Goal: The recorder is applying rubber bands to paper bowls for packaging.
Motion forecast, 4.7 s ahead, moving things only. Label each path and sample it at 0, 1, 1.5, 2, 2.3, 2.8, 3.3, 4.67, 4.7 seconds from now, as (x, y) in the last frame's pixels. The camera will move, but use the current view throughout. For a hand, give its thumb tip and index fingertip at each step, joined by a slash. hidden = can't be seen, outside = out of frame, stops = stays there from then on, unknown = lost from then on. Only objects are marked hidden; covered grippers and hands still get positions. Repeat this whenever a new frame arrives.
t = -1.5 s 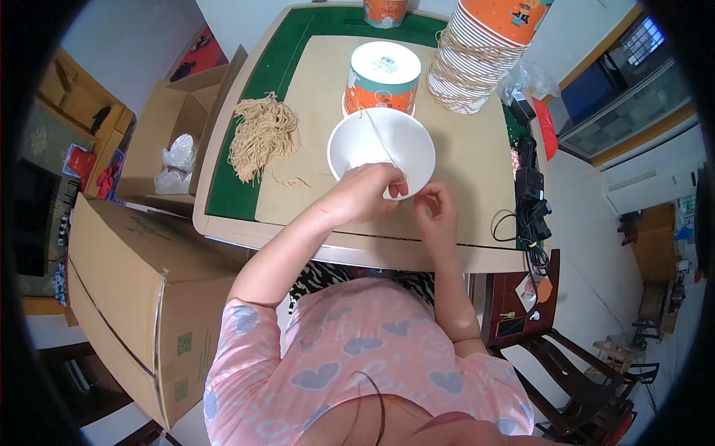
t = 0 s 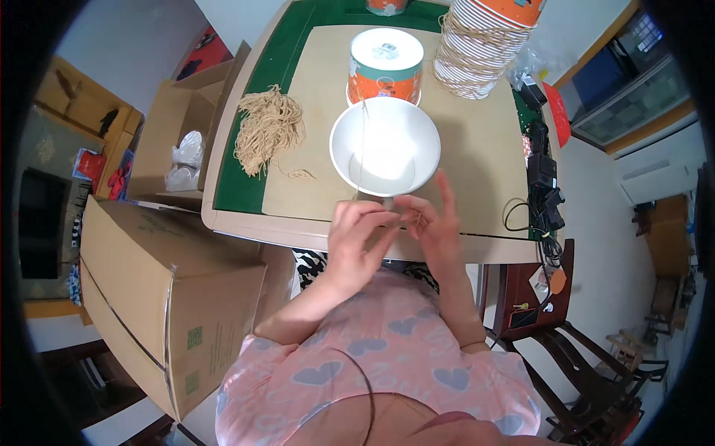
piece of tan twine: (362, 173) (362, 174) (364, 173) (362, 172) (365, 137) (363, 139) (364, 140) (372, 155) (373, 155)
left hand: (390, 229)/(389, 212) (399, 212)/(397, 216) (400, 216)/(396, 224) (401, 220)/(398, 216) (398, 183)/(408, 173) (400, 186)/(405, 183) (400, 186)/(403, 181) (405, 211)/(401, 205) (404, 212)/(402, 206)
right hand: (444, 210)/(436, 174) (411, 224)/(414, 220) (409, 224)/(410, 221) (409, 223)/(411, 219) (414, 201)/(415, 201) (410, 193)/(413, 194) (410, 193)/(410, 191) (419, 182)/(421, 180) (420, 183)/(421, 180)

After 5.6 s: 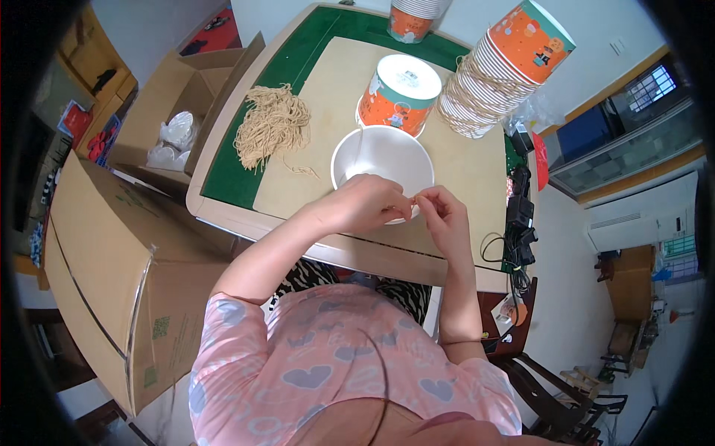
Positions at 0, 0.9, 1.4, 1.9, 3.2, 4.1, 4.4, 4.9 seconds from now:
orange and teal paper bucket: (382, 167) (375, 180) (374, 176) (376, 177) (369, 176) stops
left hand: (399, 216)/(405, 216) (397, 208)/(397, 205) (408, 206)/(405, 210) (406, 202)/(405, 209) (394, 195)/(392, 195) (399, 196)/(396, 198) (397, 199)/(396, 197) (394, 194)/(390, 196)
right hand: (420, 199)/(416, 200) (410, 202)/(407, 202) (418, 210)/(419, 206) (414, 213)/(415, 199) (401, 207)/(406, 201) stops

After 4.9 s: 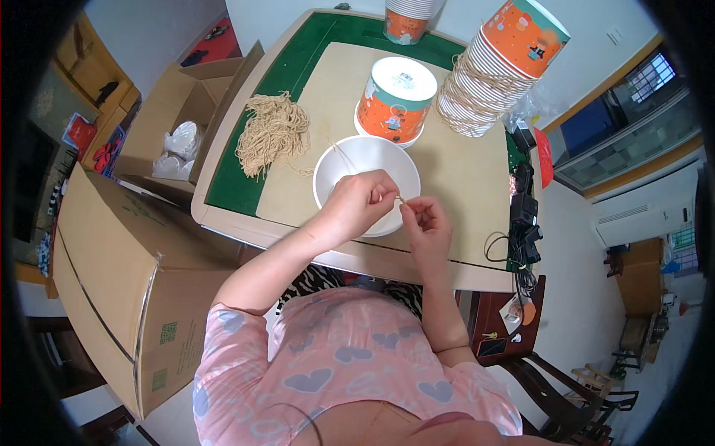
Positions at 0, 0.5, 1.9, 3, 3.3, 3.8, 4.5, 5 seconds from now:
orange and teal paper bucket: (365, 178) (361, 191) (368, 191) (598, 10) (527, 31) stops
piece of tan twine: (350, 166) (399, 200) (412, 176) (620, 4) (541, 42) hidden hidden hidden
left hand: (391, 197)/(388, 199) (394, 195)/(390, 194) (400, 176)/(405, 159) (358, 173)/(362, 168) (367, 181)/(369, 178) (386, 176)/(384, 161) stops
right hand: (402, 207)/(407, 206) (405, 208)/(406, 204) (431, 188)/(435, 178) unknown

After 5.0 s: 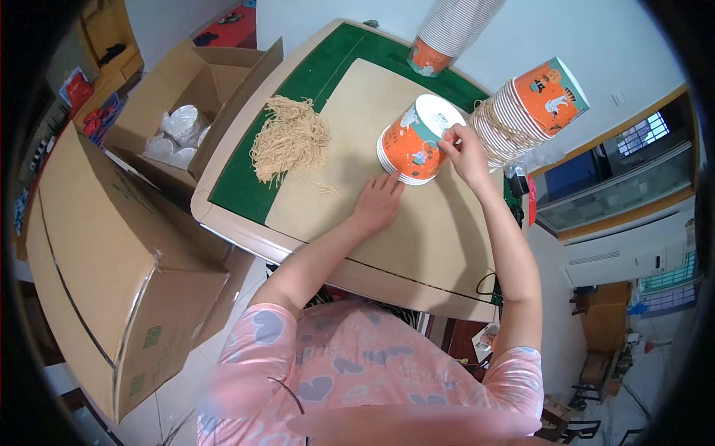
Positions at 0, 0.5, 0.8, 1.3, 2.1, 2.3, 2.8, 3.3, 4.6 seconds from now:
orange and teal paper bucket: (423, 135) (425, 138) (426, 135) (463, 99) (417, 224) stops
piece of tan twine: (326, 188) (326, 188) (326, 188) (326, 188) (326, 188) (341, 190) (414, 303) (428, 280) (450, 297)
left hand: (395, 201)/(398, 185) (393, 202)/(400, 189) (393, 202)/(399, 189) (391, 205)/(396, 193) (350, 203)/(354, 196) (333, 191)/(336, 186) (392, 286)/(393, 282) (341, 287)/(344, 278) (443, 271)/(441, 263)
right hand: (441, 145)/(448, 141) (444, 143)/(452, 141) (446, 139)/(455, 137) (505, 114)/(509, 114) (438, 249)/(442, 239) (457, 262)/(459, 253) (405, 288)/(406, 278) (488, 284)/(474, 271) (442, 273)/(443, 270)

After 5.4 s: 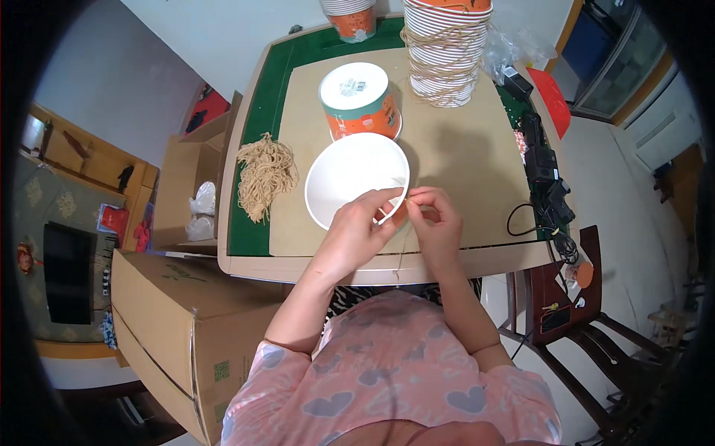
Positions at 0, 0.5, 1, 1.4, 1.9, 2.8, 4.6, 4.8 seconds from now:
orange and teal paper bucket: (356, 182) (361, 190) (361, 195) (362, 193) (368, 196) (349, 190) (362, 207) (361, 208)
piece of tan twine: (402, 248) (388, 272) (406, 210) (403, 204) (411, 213) (383, 198) (391, 219) (394, 223)
left hand: (395, 219)/(399, 195) (404, 215)/(408, 205) (393, 198)/(393, 201) (397, 201)/(395, 195) (400, 201)/(402, 186) (376, 195)/(371, 188) (394, 245)/(397, 243) (396, 245)/(398, 242)
right hand: (410, 203)/(412, 202) (417, 214)/(419, 212) (415, 215)/(421, 187) (411, 214)/(411, 176) (424, 205)/(422, 186) (394, 195)/(392, 188) (386, 206)/(389, 203) (396, 209)/(401, 210)

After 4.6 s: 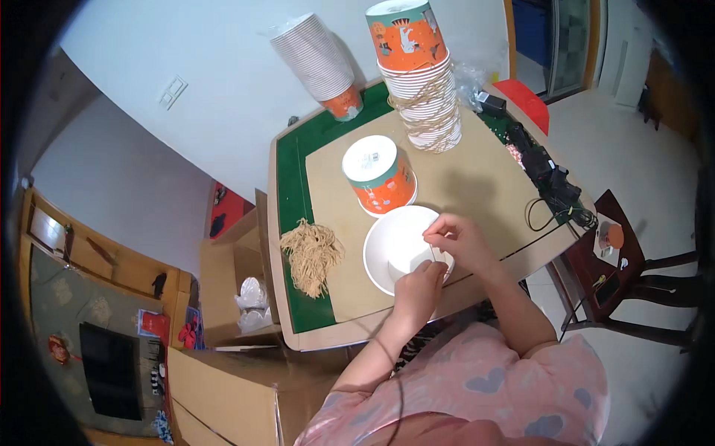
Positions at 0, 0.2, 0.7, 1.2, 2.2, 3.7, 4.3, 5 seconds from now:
orange and teal paper bucket: (407, 250) (406, 251) (406, 250) (415, 251) (413, 251) (410, 257) (406, 258) (394, 258)
piece of tan twine: (432, 252) (435, 255) (440, 266) (435, 252) (442, 258) (440, 262) (442, 265) (423, 266)
left hand: (442, 272)/(443, 270) (443, 271)/(444, 269) (434, 269)/(441, 274) (429, 256)/(423, 234) (438, 263)/(441, 259) (438, 263)/(440, 264) (436, 270)/(439, 268) (415, 267)/(415, 265)
right hand: (425, 242)/(427, 239) (434, 242)/(438, 241) (450, 257)/(448, 253) (449, 249)/(448, 249) (448, 252)/(445, 250) (451, 269)/(449, 260) (448, 270)/(452, 265) (429, 274)/(430, 255)

